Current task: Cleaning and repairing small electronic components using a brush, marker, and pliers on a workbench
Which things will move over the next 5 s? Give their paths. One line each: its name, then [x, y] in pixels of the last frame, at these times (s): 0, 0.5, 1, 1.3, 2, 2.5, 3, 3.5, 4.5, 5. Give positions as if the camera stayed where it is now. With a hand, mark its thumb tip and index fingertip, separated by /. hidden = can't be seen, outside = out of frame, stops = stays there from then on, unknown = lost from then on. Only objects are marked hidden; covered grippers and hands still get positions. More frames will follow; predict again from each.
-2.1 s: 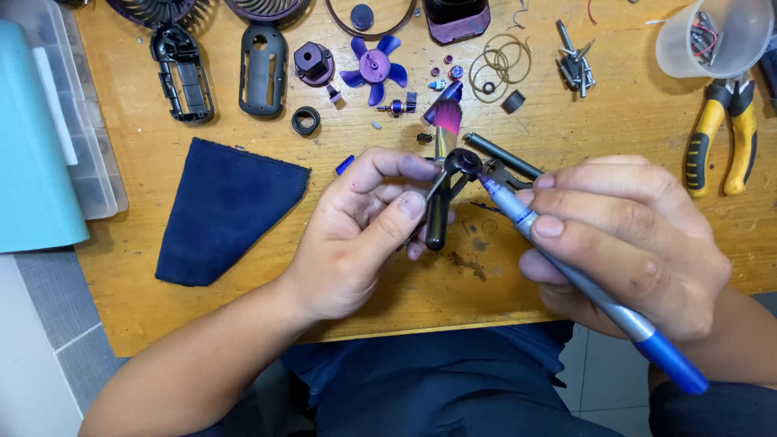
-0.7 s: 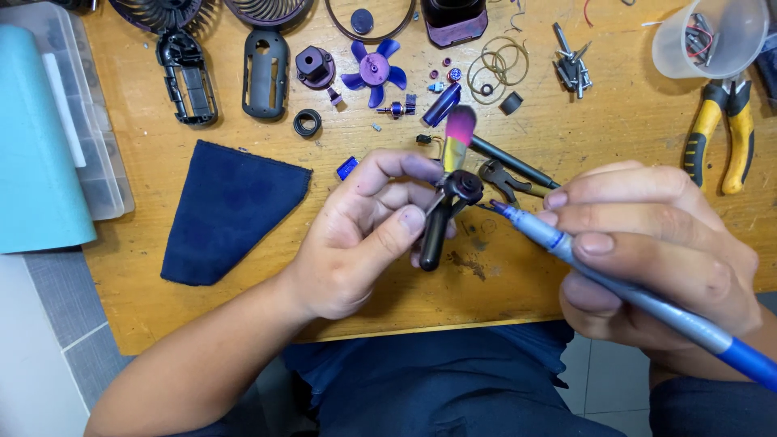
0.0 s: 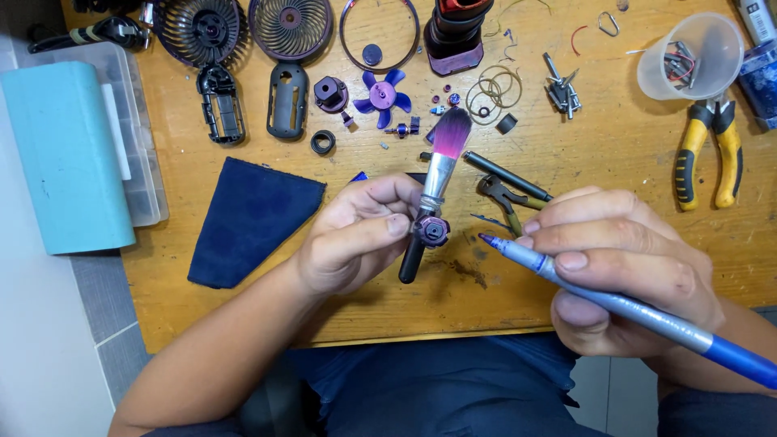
blue and silver marker: [631, 307] [577, 310] [562, 318] [566, 315] [561, 318] [568, 310] [572, 310] [571, 311] [568, 314] [565, 317]
pink-bristled makeup brush: [433, 194] [408, 196] [411, 197] [407, 194] [407, 193] [409, 192] stops
metal tweezers: [415, 227] [402, 237] [401, 240] [404, 235] [406, 233] [407, 232] [410, 234] [412, 235] [414, 232] [416, 230]
small round dark purple part: [432, 231] [418, 242] [419, 248] [423, 240] [424, 236] [425, 234] [430, 237] [431, 240] [434, 234] [437, 230]
left hand: [401, 227]/[425, 211] [393, 237]/[433, 228] [393, 237]/[433, 232] [393, 235]/[434, 223] [395, 234]/[435, 222] [396, 233]/[436, 222] [399, 234]/[438, 223] stops
right hand: [568, 302]/[570, 266] [520, 307]/[515, 274] [512, 317]/[500, 280] [510, 312]/[504, 274] [506, 312]/[499, 276] [515, 306]/[508, 266] [515, 303]/[511, 265] [516, 296]/[510, 264] [512, 303]/[506, 269] [509, 306]/[508, 272]

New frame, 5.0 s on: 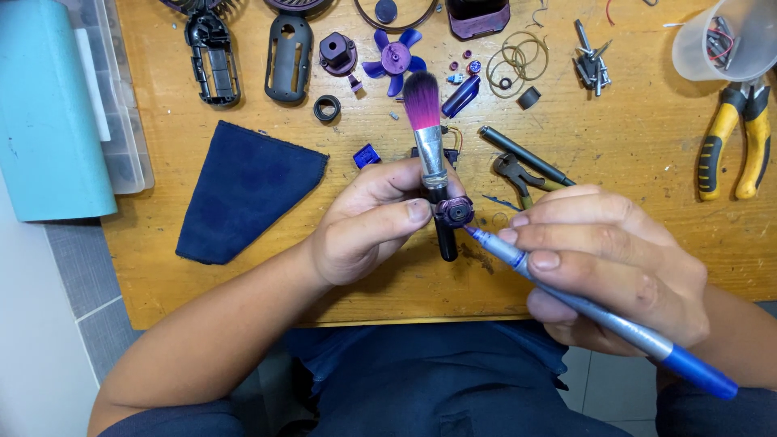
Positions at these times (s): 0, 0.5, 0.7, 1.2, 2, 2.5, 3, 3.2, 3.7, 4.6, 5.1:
blue and silver marker: [600, 312] [598, 311] [605, 310] [612, 310] [609, 310] [609, 310] [610, 312] [599, 313] [596, 314] [622, 310] [622, 315]
metal tweezers: [433, 210] [434, 207] [435, 208] [438, 208] [441, 207] [442, 207] [444, 205] [444, 203] [447, 204] [450, 206] [454, 208]
small round dark purple part: [456, 211] [457, 207] [459, 206] [462, 205] [467, 203] [468, 202] [471, 199] [470, 195] [472, 195] [472, 199] [474, 203]
left hand: [421, 211]/[460, 198] [423, 209]/[460, 192] [423, 210]/[460, 195] [427, 209]/[462, 194] [430, 209]/[465, 191] [432, 210]/[463, 190] [432, 209]/[463, 186] [430, 210]/[460, 181] [434, 211]/[462, 182] [441, 211]/[466, 182] [447, 207]/[473, 184]
right hand: [534, 297]/[537, 260] [533, 301]/[534, 258] [544, 297]/[545, 259] [551, 294]/[553, 256] [546, 296]/[550, 254] [548, 294]/[554, 252] [548, 294]/[553, 256] [536, 298]/[540, 258] [534, 297]/[538, 260] [559, 299]/[562, 251] [556, 299]/[559, 254]

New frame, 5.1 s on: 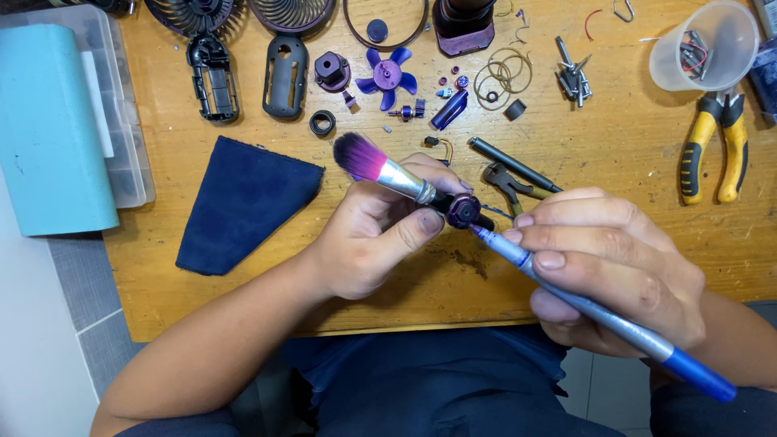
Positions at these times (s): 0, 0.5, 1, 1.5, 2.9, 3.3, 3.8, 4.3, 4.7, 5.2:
blue and silver marker: [602, 312] [603, 314] [600, 314] [608, 305] [607, 258] [599, 265] [605, 268] [597, 266] [589, 262] [589, 261]
pink-bristled makeup brush: [412, 186] [414, 190] [414, 194] [414, 194] [418, 173] [417, 183] [415, 175] [414, 168] stops
metal tweezers: [444, 215] [448, 216] [451, 215] [456, 210] [456, 187] [457, 189] [455, 185] stops
small round dark purple part: [463, 210] [469, 209] [471, 209] [480, 202] [484, 165] [485, 166] [481, 161] [477, 158] stops
left hand: [437, 215]/[461, 192] [440, 214]/[460, 189] [444, 214]/[465, 186] [448, 210]/[464, 178] [444, 208]/[452, 168] [448, 210]/[454, 175] [445, 208]/[454, 176] [444, 209]/[452, 175] [445, 209]/[450, 184] [445, 209]/[450, 182]
right hand: [542, 300]/[542, 257] [542, 297]/[547, 260] [542, 302]/[542, 260] [547, 289]/[554, 250] [546, 246]/[556, 206] [535, 252]/[543, 211] [539, 247]/[548, 210] [535, 245]/[545, 207] [532, 242]/[536, 204] [530, 238]/[533, 202]

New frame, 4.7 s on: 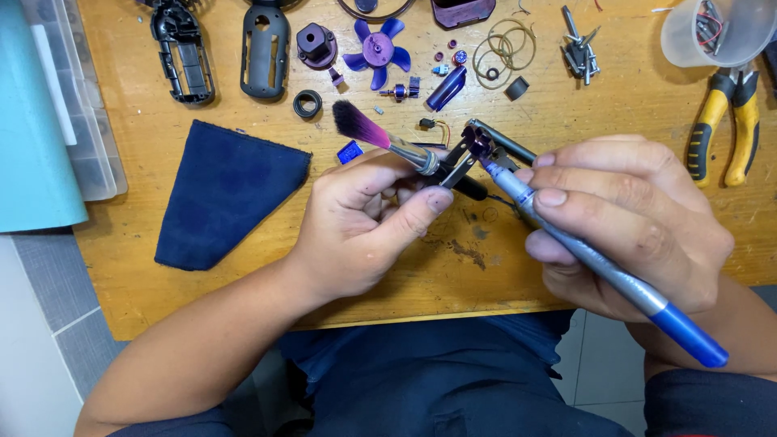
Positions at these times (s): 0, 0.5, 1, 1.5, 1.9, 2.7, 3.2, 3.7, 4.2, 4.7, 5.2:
blue and silver marker: [601, 261] [602, 259] [597, 262] [602, 262] [606, 267] [602, 278] [607, 280] [618, 282] [626, 283] [622, 287] [636, 288]
pink-bristled makeup brush: [408, 151] [409, 151] [407, 148] [409, 148] [414, 151] [427, 161] [417, 157] [411, 167] [416, 161] [417, 162] [414, 174]
metal tweezers: [450, 171] [451, 170] [449, 172] [447, 173] [449, 178] [449, 183] [455, 183] stops
small round dark purple part: [477, 141] [477, 139] [473, 137] [473, 140] [475, 147] [477, 154] [483, 155] [485, 158] stops
left hand: [441, 200]/[447, 172] [441, 200]/[447, 170] [437, 199]/[432, 198] [436, 201]/[431, 205] [433, 205]/[433, 205] [433, 202]/[434, 224] [440, 210]/[441, 206] [444, 215]/[450, 176] [444, 211]/[431, 203] [445, 212]/[431, 208] [442, 213]/[440, 180]
right hand: [538, 238]/[543, 196] [536, 234]/[539, 194] [533, 241]/[543, 198] [535, 237]/[544, 194] [542, 246]/[555, 202] [542, 258]/[553, 216] [543, 257]/[553, 216] [547, 254]/[559, 212] [552, 256]/[557, 214] [549, 266]/[558, 217] [557, 259]/[571, 221]

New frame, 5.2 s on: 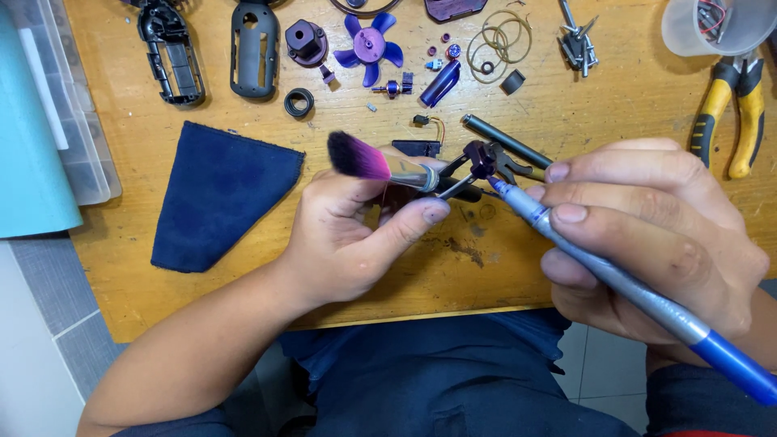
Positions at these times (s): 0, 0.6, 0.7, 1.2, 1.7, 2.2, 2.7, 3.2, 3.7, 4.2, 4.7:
blue and silver marker: [631, 289] [624, 286] [617, 286] [624, 288] [642, 265] [619, 300] [613, 301] [624, 302] [629, 302] [630, 301] [646, 285]
pink-bristled makeup brush: [406, 172] [420, 205] [422, 206] [424, 213] [395, 174] [411, 160] [414, 160] [415, 161] [415, 161] [414, 161] [398, 196]
metal tweezers: [450, 181] [449, 179] [448, 178] [447, 178] [443, 185] [445, 194] [443, 194] [445, 195] [448, 196] [446, 196] [448, 205]
small round dark purple part: [481, 159] [476, 157] [475, 155] [476, 156] [475, 164] [474, 168] [474, 168] [475, 170] [479, 172] [479, 173] [473, 208]
left hand: [435, 212]/[433, 178] [445, 212]/[431, 163] [436, 210]/[429, 163] [438, 227]/[425, 162] [431, 211]/[430, 179] [429, 211]/[430, 218] [429, 209]/[433, 218] [429, 209]/[433, 223] [432, 212]/[429, 226] [431, 211]/[425, 226] [433, 212]/[451, 182]
right hand: [551, 259]/[565, 220] [549, 250]/[555, 207] [542, 254]/[548, 208] [550, 248]/[557, 207] [585, 250]/[592, 210] [543, 283]/[547, 230] [541, 283]/[547, 231] [545, 279]/[554, 231] [552, 277]/[561, 228] [559, 259]/[561, 225] [586, 280]/[595, 237]

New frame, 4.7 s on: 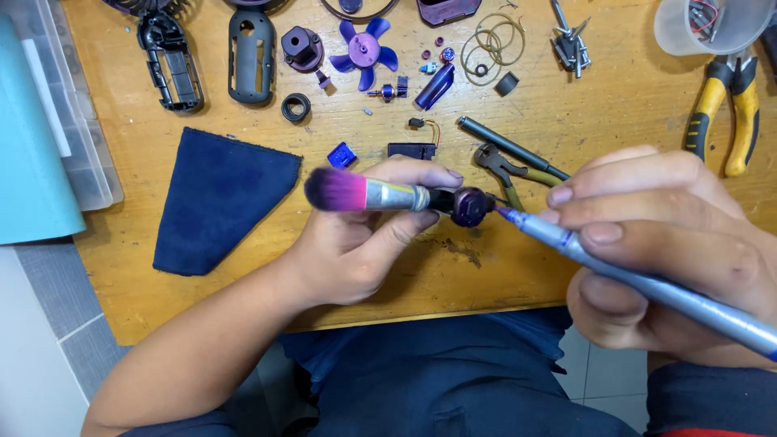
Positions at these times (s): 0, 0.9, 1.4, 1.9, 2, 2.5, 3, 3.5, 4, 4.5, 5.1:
blue and silver marker: [639, 280] [636, 308] [635, 310] [633, 313] [635, 305] [634, 305] [635, 307] [634, 310] [630, 316] [660, 311] [672, 302]
pink-bristled makeup brush: [395, 195] [404, 215] [401, 212] [402, 213] [402, 213] [403, 213] [403, 214] [403, 214] [405, 213] [415, 210] [417, 209]
small round dark purple part: [469, 206] [468, 228] [464, 226] [466, 226] [466, 226] [467, 227] [469, 227] [470, 226] [470, 222] [480, 214] [482, 214]
left hand: [429, 211]/[447, 181] [431, 215]/[455, 191] [430, 216]/[451, 189] [431, 213]/[452, 189] [431, 215]/[452, 189] [430, 215]/[453, 190] [430, 213]/[454, 189] [430, 214]/[453, 189] [430, 212]/[450, 188] [394, 212]/[452, 182] [407, 204]/[451, 182]
right hand: [580, 276]/[588, 234] [580, 257]/[559, 252] [566, 295]/[563, 258] [555, 292]/[555, 269] [573, 250]/[560, 244] [573, 259]/[562, 249] [567, 292]/[564, 258] [572, 279]/[559, 263] [560, 290]/[558, 256] [569, 285]/[565, 245] [570, 271]/[564, 238]

